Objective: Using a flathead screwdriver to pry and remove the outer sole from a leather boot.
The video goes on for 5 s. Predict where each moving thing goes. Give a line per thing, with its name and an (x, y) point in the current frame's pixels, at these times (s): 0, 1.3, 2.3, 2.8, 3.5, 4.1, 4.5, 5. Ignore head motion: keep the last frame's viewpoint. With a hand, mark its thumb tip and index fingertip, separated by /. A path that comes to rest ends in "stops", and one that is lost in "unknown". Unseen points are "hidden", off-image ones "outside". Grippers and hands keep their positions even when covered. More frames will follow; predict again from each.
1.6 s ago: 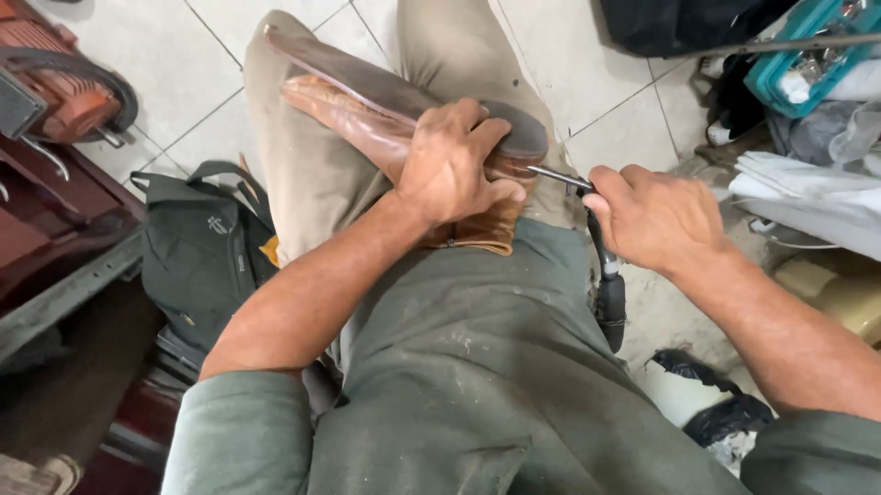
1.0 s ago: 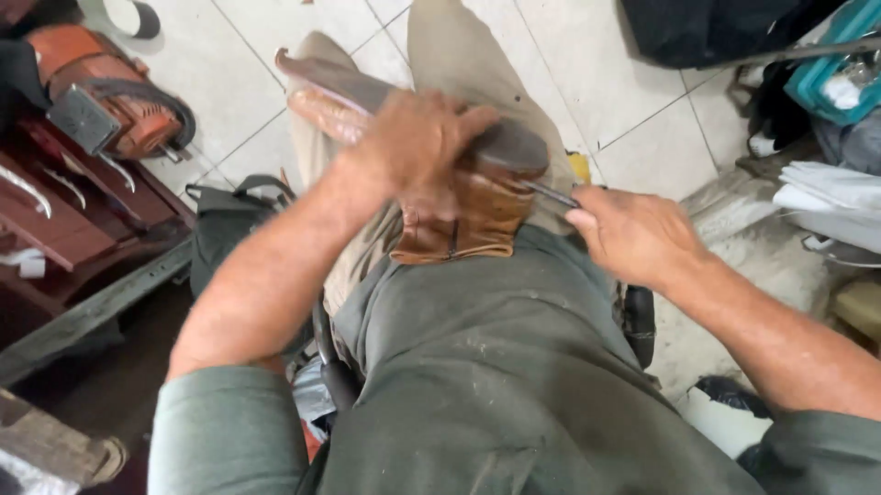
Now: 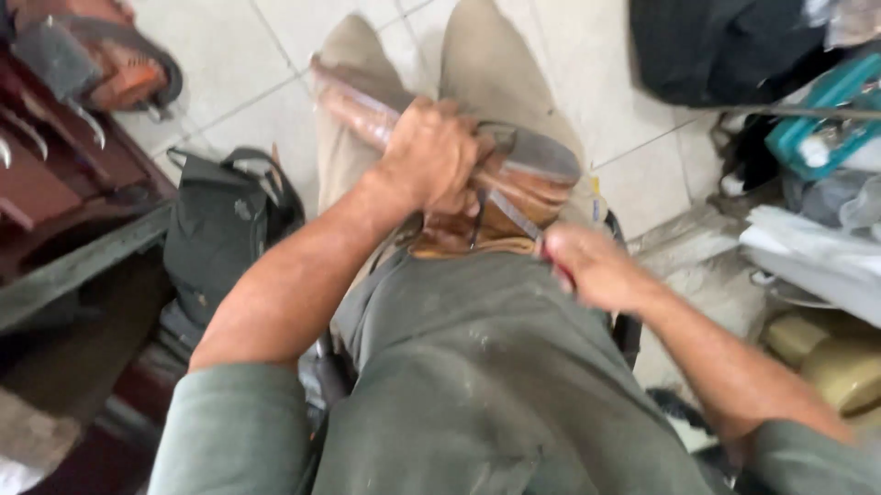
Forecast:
brown leather boot: (454, 193) (453, 183) (446, 164) (450, 175) stops
red-handled flathead screwdriver: (537, 237) (579, 219) (537, 231) (572, 204) (583, 206) (548, 209) (569, 194) (555, 200)
dark boot heel block: (541, 158) (539, 159) (536, 154) (532, 148) (540, 144) (531, 136) (542, 141) (526, 141)
left hand: (479, 203)/(476, 156) (460, 170)/(460, 171) (461, 166)/(460, 157) (456, 165)/(457, 166) (475, 184)/(474, 155) (479, 200)/(460, 155) (470, 174)/(469, 156) (474, 199)/(458, 155)
right hand: (552, 240)/(555, 274) (572, 225)/(588, 235) (549, 219)/(531, 246) (569, 208)/(590, 211) (576, 219)/(606, 211) (556, 221)/(552, 231) (565, 202)/(593, 204) (559, 211)/(557, 213)

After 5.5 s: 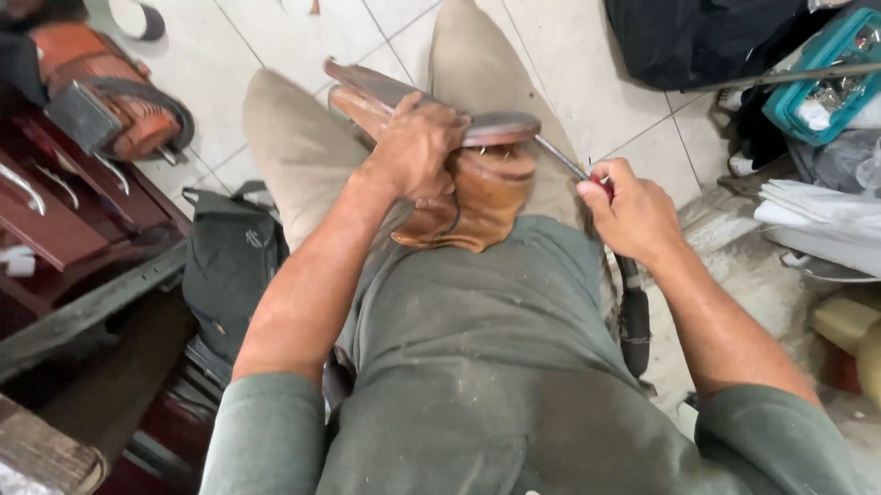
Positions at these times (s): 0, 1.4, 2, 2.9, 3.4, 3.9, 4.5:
brown leather boot: (454, 172) (459, 173) (446, 193) (456, 159) (483, 166) (431, 156) (434, 161)
red-handled flathead screwdriver: (586, 177) (507, 147) (500, 170) (571, 154) (563, 127) (525, 178) (528, 173)
dark boot heel block: (500, 129) (453, 129) (459, 127) hidden hidden hidden hidden
left hand: (438, 181)/(464, 134) (472, 137)/(456, 112) (408, 123)/(397, 78) (470, 249)/(423, 87) (476, 214)/(466, 113) (455, 184)/(387, 112) (461, 190)/(403, 118)
right hand: (587, 186)/(598, 183) (511, 159)/(517, 161) (497, 177)/(505, 168) (542, 180)/(548, 166) (510, 175)/(545, 145) (541, 208)/(530, 167) (557, 187)/(535, 169)

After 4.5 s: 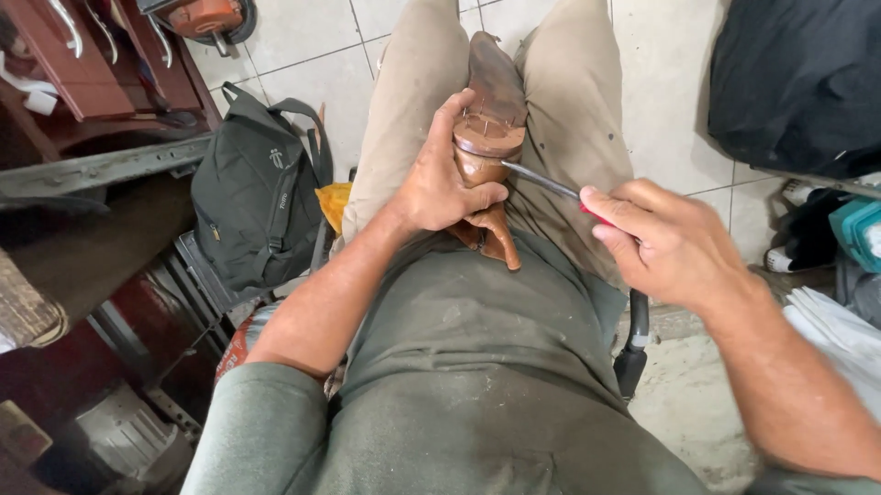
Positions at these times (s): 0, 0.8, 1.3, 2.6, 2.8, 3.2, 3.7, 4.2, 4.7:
brown leather boot: (486, 151) (486, 148) (485, 148) (535, 159) (527, 160) (514, 164) (511, 160) (501, 159) (495, 158)
red-handled flathead screwdriver: (578, 198) (552, 184) (549, 154) (657, 238) (668, 234) (654, 223) (642, 198) (635, 162) (622, 163)
left hand: (502, 190)/(470, 94) (497, 171)/(470, 94) (497, 171)/(465, 93) (605, 209)/(614, 120) (580, 211)/(596, 128) (536, 187)/(522, 120) (539, 174)/(522, 120) (537, 170)/(510, 127) (532, 170)/(502, 128)
right hand: (602, 223)/(587, 196) (567, 219)/(558, 179) (570, 185)/(553, 147) (663, 259)/(662, 232) (677, 260)/(674, 234) (677, 253)/(663, 213) (650, 215)/(638, 179) (673, 212)/(635, 164) (634, 204)/(617, 155)

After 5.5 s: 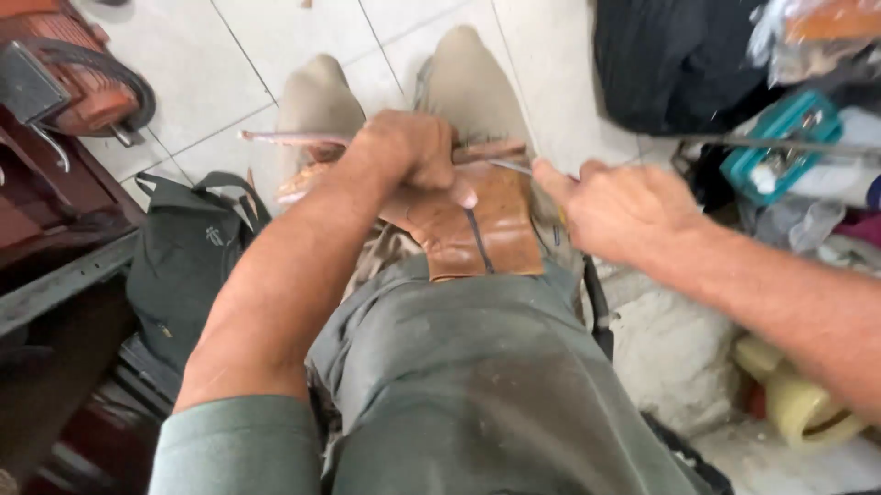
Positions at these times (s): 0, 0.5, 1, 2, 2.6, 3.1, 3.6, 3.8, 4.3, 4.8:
brown leather boot: (440, 197) (431, 203) (423, 200) (451, 202) (453, 204) (449, 199) (445, 201) (449, 198) (441, 205) (442, 206)
red-handled flathead screwdriver: (548, 176) (552, 212) (535, 198) (593, 238) (596, 213) (588, 200) (585, 199) (582, 191) (579, 188) (576, 162)
left hand: (462, 179)/(442, 165) (475, 215)/(441, 159) (468, 209)/(433, 165) (485, 224)/(464, 161) (484, 220)/(464, 162) (481, 213)/(452, 163) (478, 214)/(450, 165) (480, 212)/(447, 168) (481, 215)/(455, 168) (482, 218)/(458, 163)
right hand: (577, 206)/(538, 166) (574, 228)/(556, 203) (551, 211)/(532, 193) (616, 256)/(597, 227) (619, 230)/(599, 201) (602, 205)/(583, 188) (602, 202)/(581, 191) (596, 200)/(579, 179) (590, 199)/(573, 176) (608, 174)/(599, 163)

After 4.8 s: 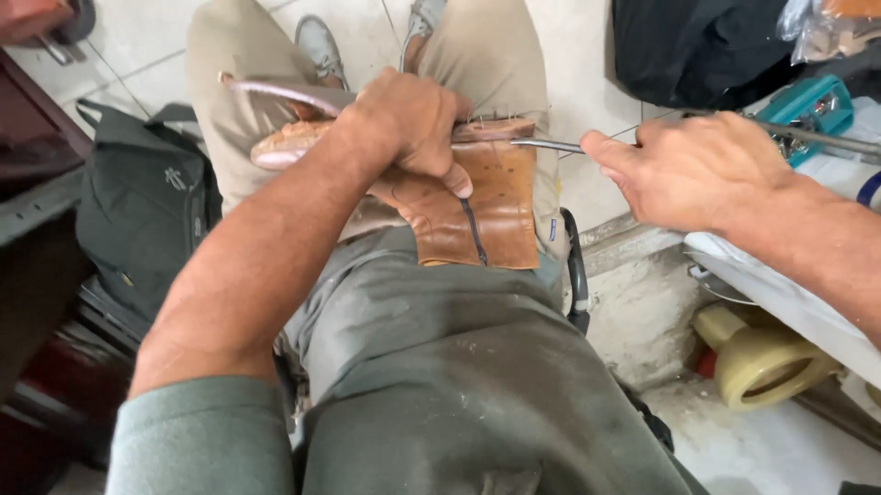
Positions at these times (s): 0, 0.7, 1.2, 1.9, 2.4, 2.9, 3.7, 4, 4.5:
brown leather boot: (429, 179) (425, 182) (429, 180) (417, 176) (420, 173) (422, 151) (466, 159) (462, 167) (458, 164)
red-handled flathead screwdriver: (584, 150) (569, 159) (565, 150) (557, 165) (562, 138) (536, 189) (608, 198) (599, 194) (597, 211)
left hand: (472, 199)/(452, 129) (470, 199)/(443, 138) (470, 199)/(447, 138) (468, 206)/(440, 155) (468, 203)/(437, 151) (474, 178)/(468, 105) (553, 206)/(510, 97) (538, 211)/(509, 122) (527, 221)/(506, 130)
right hand: (617, 171)/(609, 154) (607, 195)/(580, 173) (585, 179)/(564, 147) (578, 191)/(552, 163) (579, 156)/(589, 147) (529, 164)/(538, 159) (617, 212)/(603, 184) (610, 214)/(605, 194) (615, 225)/(578, 207)

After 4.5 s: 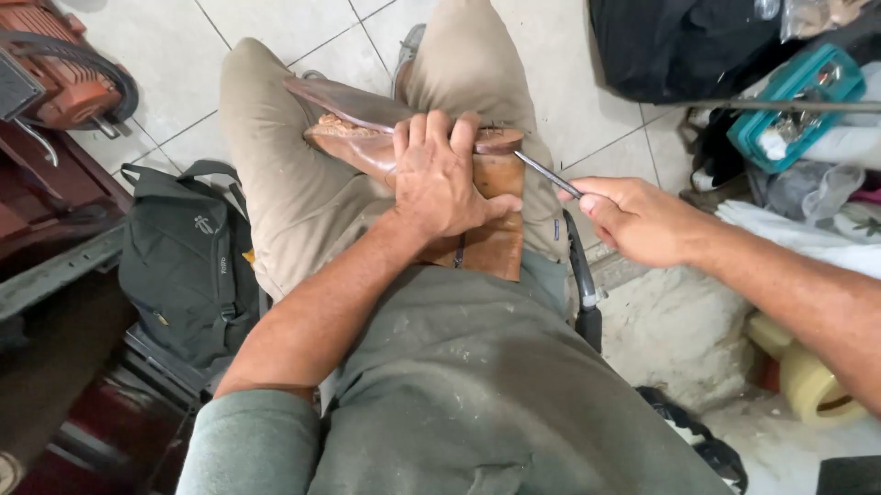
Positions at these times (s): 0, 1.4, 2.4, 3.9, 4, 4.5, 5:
brown leather boot: (434, 168) (385, 183) (342, 204) (334, 194) stops
red-handled flathead screwdriver: (575, 193) (451, 194) (404, 181) (352, 156) (353, 154) (360, 175) (367, 170)
left hand: (510, 214)/(473, 129) (401, 172)/(326, 121) (331, 203)/(254, 147) (314, 197)/(255, 148) (315, 200)/(256, 151) (319, 201)/(260, 155) (325, 204)/(257, 146)
right hand: (594, 203)/(558, 193) (466, 216)/(455, 182) (429, 198)/(401, 170) (378, 167)/(356, 148) (401, 156)/(365, 144) (360, 179)/(351, 158) (386, 187)/(344, 160)

